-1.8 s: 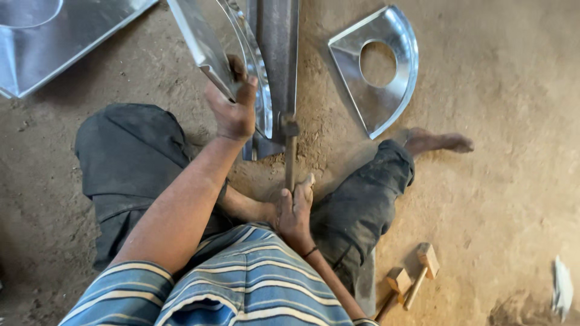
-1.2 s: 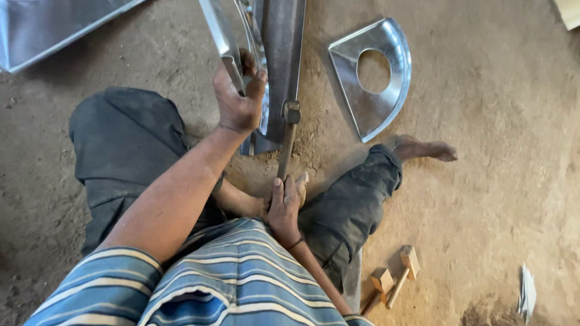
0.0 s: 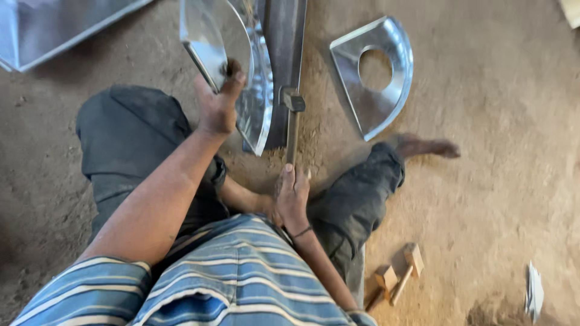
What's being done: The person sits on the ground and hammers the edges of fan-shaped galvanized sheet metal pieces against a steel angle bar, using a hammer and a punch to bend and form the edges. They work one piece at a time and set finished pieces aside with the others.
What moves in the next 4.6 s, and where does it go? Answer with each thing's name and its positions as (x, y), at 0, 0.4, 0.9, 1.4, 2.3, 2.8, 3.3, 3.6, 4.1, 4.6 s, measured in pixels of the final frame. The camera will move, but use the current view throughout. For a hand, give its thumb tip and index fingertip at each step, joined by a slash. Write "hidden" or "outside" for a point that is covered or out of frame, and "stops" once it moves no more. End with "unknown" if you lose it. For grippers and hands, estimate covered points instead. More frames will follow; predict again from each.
metal hammer with wooden handle: (293, 132) (282, 136) (294, 133) (287, 130) (277, 128) (307, 111) (282, 124) (285, 122) (274, 115) (280, 123)
fan-shaped sheet metal piece with round hole: (231, 59) (235, 55) (235, 73) (237, 71) (239, 85) (239, 91) (242, 90) (238, 94) (230, 105) (222, 112)
left hand: (241, 71)/(235, 63) (242, 74)/(240, 73) (235, 74)/(236, 74) (230, 70)/(232, 75) (230, 67)/(232, 78) (240, 64)/(239, 82) (242, 63)/(238, 85) (236, 66)/(234, 90) (233, 72)/(232, 98) (218, 77)/(222, 101)
right hand: (290, 165)/(281, 172) (285, 161)/(280, 174) (289, 164)/(283, 176) (288, 160)/(283, 170) (284, 156)/(286, 159) (292, 148)/(281, 163) (284, 148)/(277, 161) (284, 147)/(279, 162) (280, 152)/(278, 162) (282, 152)/(277, 166)

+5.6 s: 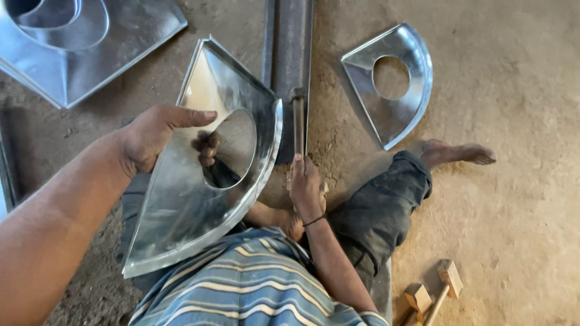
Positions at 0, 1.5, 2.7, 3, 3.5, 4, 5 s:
metal hammer with wooden handle: (299, 129) (295, 136) (286, 147) (284, 147) (294, 142) (299, 143) (292, 141)
fan-shaped sheet metal piece with round hole: (213, 156) (222, 154) (234, 141) (234, 138) (240, 128) (241, 115) (232, 105)
left hand: (209, 116)/(216, 132) (234, 112)/(232, 134) (247, 111)/(245, 114) (246, 111)/(245, 105) (250, 112)/(247, 120) (239, 113)/(239, 114) (219, 102)/(225, 101)
right hand: (294, 156)/(289, 170) (296, 164)/(291, 177) (292, 170)/(292, 178) (286, 173)/(286, 181) (291, 171)/(289, 181) (293, 173)/(290, 187) (298, 163)/(293, 178)

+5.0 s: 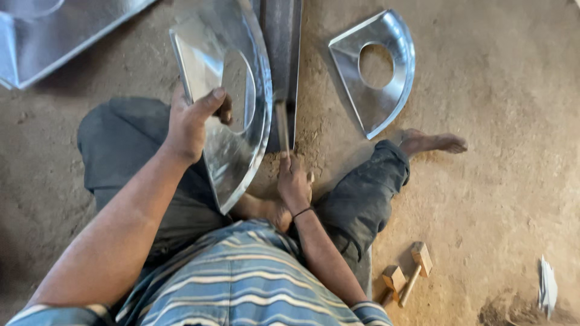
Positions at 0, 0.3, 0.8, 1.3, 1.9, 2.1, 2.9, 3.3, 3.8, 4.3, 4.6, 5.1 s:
metal hammer with wooden handle: (284, 130) (279, 131) (280, 130) (288, 125) (291, 140) (288, 139) (281, 150) (290, 150) (286, 153) (280, 160) (281, 147) (283, 133)
fan-shaped sheet metal piece with round hole: (231, 95) (231, 96) (229, 96) (229, 91) (225, 90) (225, 84) (220, 77) (217, 76) (211, 64) (216, 58) (222, 56) (231, 66)
left hand: (219, 91)/(223, 90) (218, 93)/(222, 93) (216, 97)/(224, 98) (223, 93)/(226, 98) (223, 95)/(227, 99) (223, 97)/(226, 100) (220, 101)/(227, 101) (222, 97)/(224, 95) (220, 96)/(223, 93) (227, 92)/(228, 87) (234, 85)/(234, 80) (241, 77)/(243, 77)
right hand: (290, 152)/(284, 167) (286, 154)/(281, 168) (282, 161)/(278, 174) (283, 156)/(277, 169) (288, 169)/(283, 180) (286, 171)/(280, 180) (288, 176)/(285, 187) (290, 178)/(286, 189) (289, 185)/(289, 186) (289, 184)/(292, 185) (284, 176)/(283, 188) (286, 163)/(283, 172)

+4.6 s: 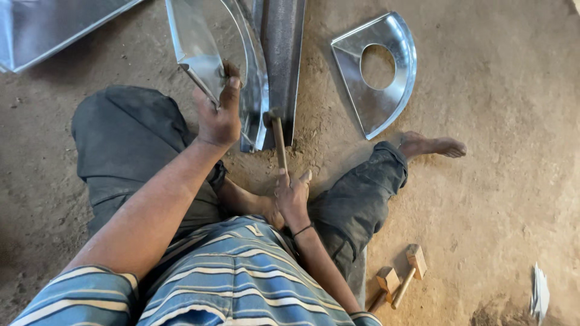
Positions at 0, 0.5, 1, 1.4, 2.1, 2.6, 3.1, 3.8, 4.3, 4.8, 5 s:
metal hammer with wooden handle: (279, 145) (282, 131) (301, 161) (322, 178) (351, 195) (328, 182) (339, 187) (319, 171) (321, 148) (317, 154) (346, 170)
fan-shaped sheet metal piece with round hole: (222, 50) (231, 59) (199, 51) (217, 55) (269, 77) (261, 77) (305, 91) (243, 82) (249, 85) (272, 94) (284, 86)
left hand: (234, 80)/(234, 74) (242, 72)/(243, 71) (197, 66)/(187, 58) (185, 63)/(186, 56) (241, 93)/(246, 96) (240, 96)/(248, 104) (320, 131)/(332, 114) (251, 86)/(250, 79) (257, 87)/(254, 81) (287, 99)/(286, 99) (335, 158)/(329, 157)
right hand: (282, 174)/(280, 187) (284, 161)/(281, 171) (295, 190)/(294, 197) (311, 187)/(308, 195) (333, 205)/(329, 211) (320, 203)/(317, 201) (327, 194)/(324, 196) (312, 198)/(304, 206) (305, 178)/(293, 190) (310, 181)/(302, 189) (337, 189)/(326, 195)

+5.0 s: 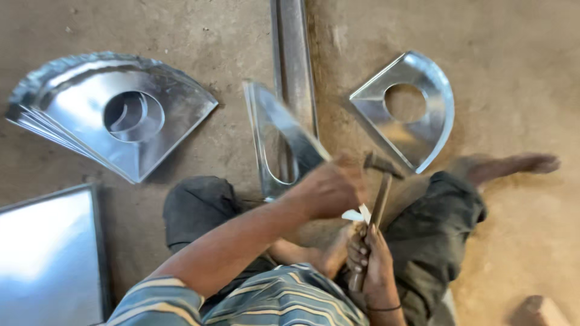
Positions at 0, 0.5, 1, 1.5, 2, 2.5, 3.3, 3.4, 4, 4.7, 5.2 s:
metal hammer with wooden handle: (377, 208) (391, 239) (385, 236) (381, 238) (384, 235) (375, 232) (353, 228) (352, 226) (345, 224) (333, 226) (333, 225)
fan-shaped sheet metal piece with round hole: (290, 149) (291, 166) (284, 159) (236, 132) (227, 204) (228, 200) (230, 193) (225, 189) (229, 195) (396, 113) (402, 110)
left hand: (351, 199)/(346, 199) (295, 208)/(290, 208) (268, 184)/(279, 194) (203, 143)/(202, 144) (184, 170)/(182, 179) (183, 174)/(184, 180) (181, 174)/(183, 180) (179, 174)/(182, 181) (183, 171)/(188, 177) (388, 125)/(387, 134) (323, 137)/(321, 141)
right hand: (373, 229)/(363, 237) (385, 250)/(376, 258) (379, 244)/(372, 253) (370, 248)/(367, 256) (361, 242)/(359, 248) (349, 244)/(348, 247) (340, 244)/(341, 247) (338, 243)/(338, 248) (333, 238)/(336, 248) (323, 233)/(319, 243) (321, 234)/(319, 241)

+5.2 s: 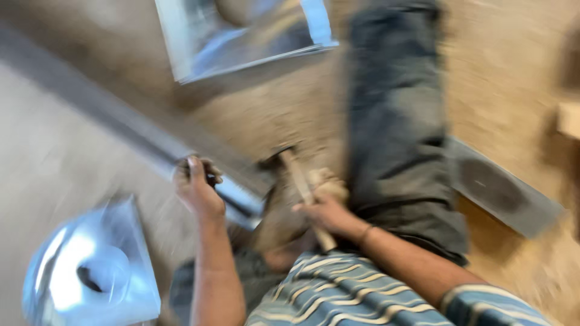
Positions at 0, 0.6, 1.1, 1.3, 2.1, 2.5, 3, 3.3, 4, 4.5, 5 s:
metal hammer with wooden handle: (300, 186) (303, 170) (303, 174) (298, 175) (283, 193) (251, 202) (253, 197) (251, 193) (234, 197) (224, 266) (224, 266)
fan-shaped sheet metal piece with round hole: (95, 272) (95, 272) (119, 231) (153, 203) (127, 189) (160, 185) (156, 186) (156, 187) (155, 185) (163, 180) (150, 173)
left hand: (191, 153)/(198, 154) (130, 312)/(143, 309) outside/(114, 309) (90, 310)/(107, 278) (141, 229)/(118, 231) (153, 233)/(141, 235) (146, 240)/(128, 238) (149, 243)/(134, 241) (146, 246)/(129, 243) (164, 235)/(155, 234) (160, 225)/(150, 222)
right hand: (296, 208)/(303, 211) (304, 189)/(308, 193) (301, 189)/(306, 193) (297, 192)/(301, 195) (299, 232)/(296, 223) (272, 232)/(284, 232) (274, 218)/(285, 223) (271, 217)/(288, 224) (248, 216)/(262, 219) outside outside

